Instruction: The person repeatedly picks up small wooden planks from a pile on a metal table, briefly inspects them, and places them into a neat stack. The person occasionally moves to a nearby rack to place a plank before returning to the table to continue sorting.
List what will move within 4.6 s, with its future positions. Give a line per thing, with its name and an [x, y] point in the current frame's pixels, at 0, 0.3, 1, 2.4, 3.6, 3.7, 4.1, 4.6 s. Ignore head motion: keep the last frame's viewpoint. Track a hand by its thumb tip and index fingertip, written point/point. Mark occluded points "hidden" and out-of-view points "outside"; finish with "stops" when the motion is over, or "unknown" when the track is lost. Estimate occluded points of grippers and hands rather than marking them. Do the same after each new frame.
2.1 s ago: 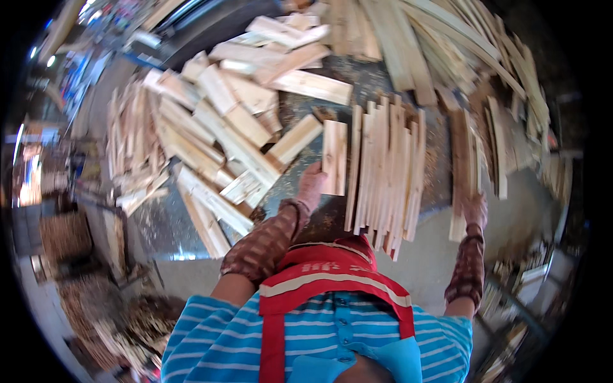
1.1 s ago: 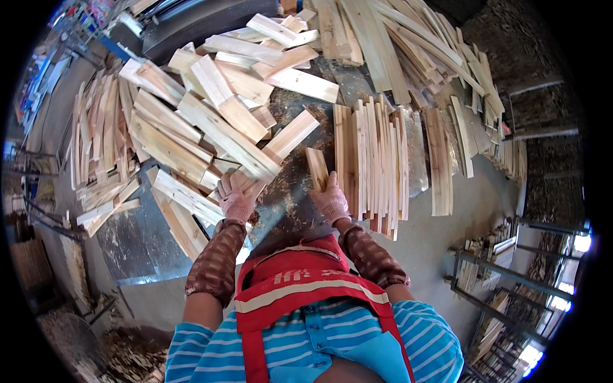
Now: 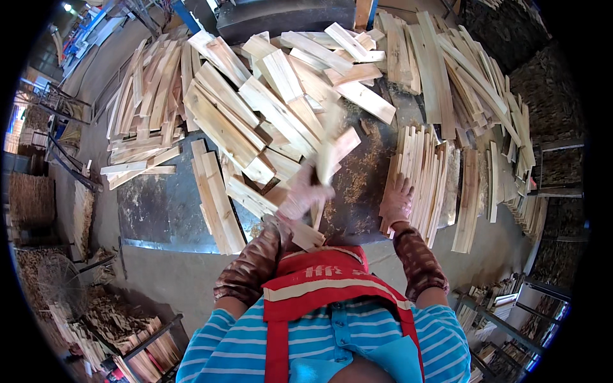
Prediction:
short knotty plank: [392, 180] [379, 177] [379, 177] [379, 177] hidden hidden hidden hidden
small bunch of narrow planks: [329, 148] [259, 180] [249, 207] [341, 163] [379, 161] [380, 164] [385, 170] [384, 181]
left hand: [327, 191]/[319, 159] [252, 165]/[251, 168] [236, 206]/[238, 202] [262, 201]/[233, 197] [198, 99]/[195, 87] [291, 132]/[292, 129] [378, 210]/[372, 191] [326, 129]/[298, 116]
right hand: [386, 196]/[392, 175] [335, 173]/[336, 151] [309, 165]/[317, 130] [335, 222]/[356, 201] [367, 205]/[381, 193] [368, 205]/[382, 197] [391, 210]/[390, 215] [365, 111]/[375, 90]

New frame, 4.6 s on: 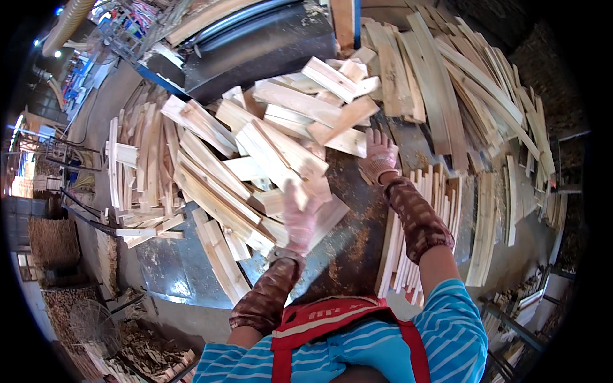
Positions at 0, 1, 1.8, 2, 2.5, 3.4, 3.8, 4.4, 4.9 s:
wide pale plank: [283, 146] [262, 155] [482, 225] [483, 231] stops
slim tan plank: hidden hidden hidden hidden [291, 207] [319, 219] [310, 212] [287, 206] [375, 219]
wide pinkish plank: hidden hidden hidden hidden hidden [203, 209] [210, 203] [211, 237] [353, 246]
left hand: [319, 197]/[289, 182] [267, 189]/[247, 185] [341, 151]/[320, 140] [375, 165]/[363, 156] [291, 230]/[299, 228] [292, 241]/[287, 223] [236, 203]/[214, 210] [207, 240]/[228, 228] [347, 249]/[349, 241]
right hand: [363, 157]/[372, 131] [303, 208]/[310, 175] [472, 249]/[476, 245] [470, 241]/[473, 237] [295, 270]/[305, 245] [305, 282]/[321, 250] [313, 275]/[324, 242] [291, 282]/[304, 246] [363, 265]/[368, 257]

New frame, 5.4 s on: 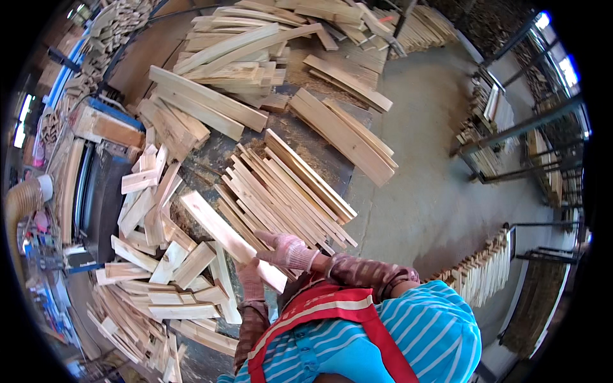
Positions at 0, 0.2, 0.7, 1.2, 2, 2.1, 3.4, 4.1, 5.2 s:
wide pinkish plank: [232, 239] [260, 170] [342, 136] [319, 154] [319, 154] [319, 154] hidden hidden hidden
long pale plank: [184, 311] [184, 311] [184, 311] [185, 315] [168, 308] [165, 293] [327, 139] [330, 140] [318, 147]
wide cream plank: [170, 263] [170, 263] [170, 263] [170, 263] [173, 284] [177, 276] [338, 135] [337, 135] [332, 145]
left hand: [255, 256]/[244, 245] [308, 234]/[291, 218] [220, 271]/[207, 279] [212, 303]/[217, 306] [211, 316]/[208, 307] [223, 310]/[214, 299] [323, 151]/[320, 155] [328, 148]/[328, 151] [335, 155]/[324, 157]
right hand: [260, 255]/[260, 231] [272, 216]/[276, 200] [342, 137]/[349, 117] [226, 278]/[213, 264] [193, 285]/[197, 281] [203, 292]/[207, 278] [339, 156]/[354, 134] [345, 159]/[351, 152] [343, 156]/[354, 148]

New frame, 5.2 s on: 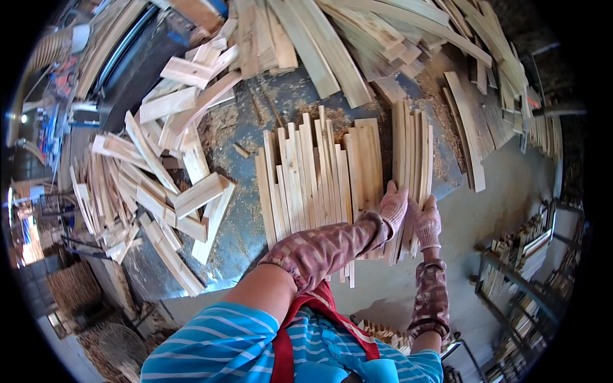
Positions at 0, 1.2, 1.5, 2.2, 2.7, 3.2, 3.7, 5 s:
short wide pinkish plank: [198, 195] [208, 193] [200, 196] [187, 190] [179, 186] [200, 194] stops
medium light plank: [156, 205] [156, 205] [156, 205] [171, 251] [187, 235] [177, 199] [177, 229] hidden
bunch of long tan planks: hidden [126, 203] [126, 203] [126, 203] [126, 203] [133, 186] [139, 205] [406, 163]
left hand: [404, 189]/[392, 178] [214, 194]/[210, 184] [215, 202]/[201, 185] [148, 264]/[156, 255] [169, 238]/[174, 234] [159, 198]/[159, 196] [158, 232]/[164, 226] [403, 187]/[404, 190]
right hand: [411, 200]/[424, 199] [389, 168]/[385, 170] [380, 180]/[385, 174] [160, 214]/[152, 191] [189, 201]/[182, 177] [167, 190]/[167, 173] [167, 206]/[169, 195] [397, 203]/[404, 191]

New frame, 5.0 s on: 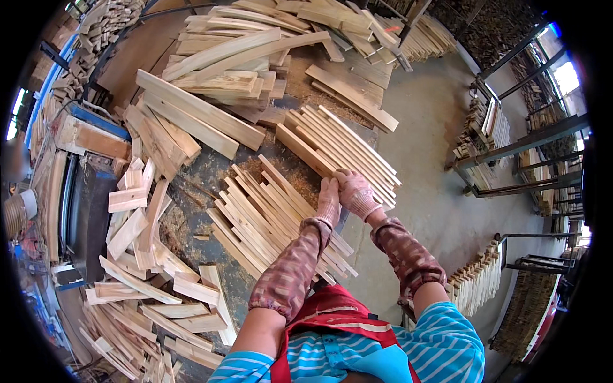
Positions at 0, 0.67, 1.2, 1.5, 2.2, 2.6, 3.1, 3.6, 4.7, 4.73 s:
short wide pinkish plank: [196, 290] [196, 290] [196, 290] [196, 290] [196, 290] [196, 290] [196, 290] [200, 277] hidden hidden
bunch of long tan planks: [316, 158] [326, 172] [318, 182] [319, 183] [325, 174] [321, 175] [316, 184] stops
bunch of wide tan planks: hidden hidden hidden hidden hidden [198, 328] [196, 334] [210, 349] [222, 348] [221, 346]
left hand: [333, 176]/[336, 177] [340, 166]/[305, 176] [327, 180]/[307, 186] [323, 182]/[309, 187] [334, 173]/[318, 169] [351, 206]/[352, 195] [218, 313]/[212, 330] [243, 336]/[232, 336] [216, 329]/[199, 335] [216, 328]/[199, 334]
right hand: [335, 189]/[335, 177] [380, 204]/[380, 203] [388, 201]/[383, 205] [391, 214]/[382, 219] [403, 211]/[387, 218] [383, 224]/[380, 227] [251, 270]/[247, 262] [211, 305]/[207, 290] [264, 346]/[262, 337] [266, 346]/[264, 337]

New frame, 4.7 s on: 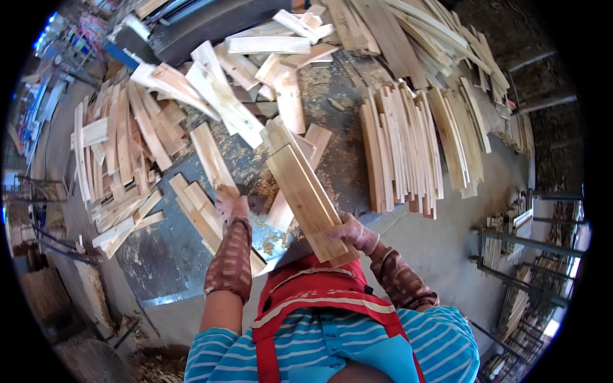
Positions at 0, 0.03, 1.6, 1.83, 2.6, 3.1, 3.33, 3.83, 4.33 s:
long tan plank: [299, 177] [299, 177] [297, 157] [360, 114] hidden hidden hidden hidden hidden
bunch of wide tan planks: [308, 196] [314, 193] [450, 152] [462, 149] [482, 145] [487, 132] [495, 133] [474, 138] [467, 138]
narrow light plank: [214, 161] [216, 160] [283, 165] [364, 123] [462, 139] [448, 141] [444, 142] hidden hidden
left hand: [244, 198]/[216, 193] [246, 197]/[218, 192] [295, 208]/[268, 190] [362, 169]/[344, 155] [459, 164]/[457, 159] [438, 144]/[415, 138] [434, 133]/[410, 140] [447, 140]/[449, 146] [431, 140]/[433, 147]
right hand: [327, 234]/[321, 227] [331, 234]/[325, 227] [436, 190]/[433, 190] [441, 185]/[437, 186] [468, 172]/[466, 171] [469, 166]/[475, 160] [477, 165]/[483, 159] [470, 166]/[478, 156] [456, 160]/[465, 154]

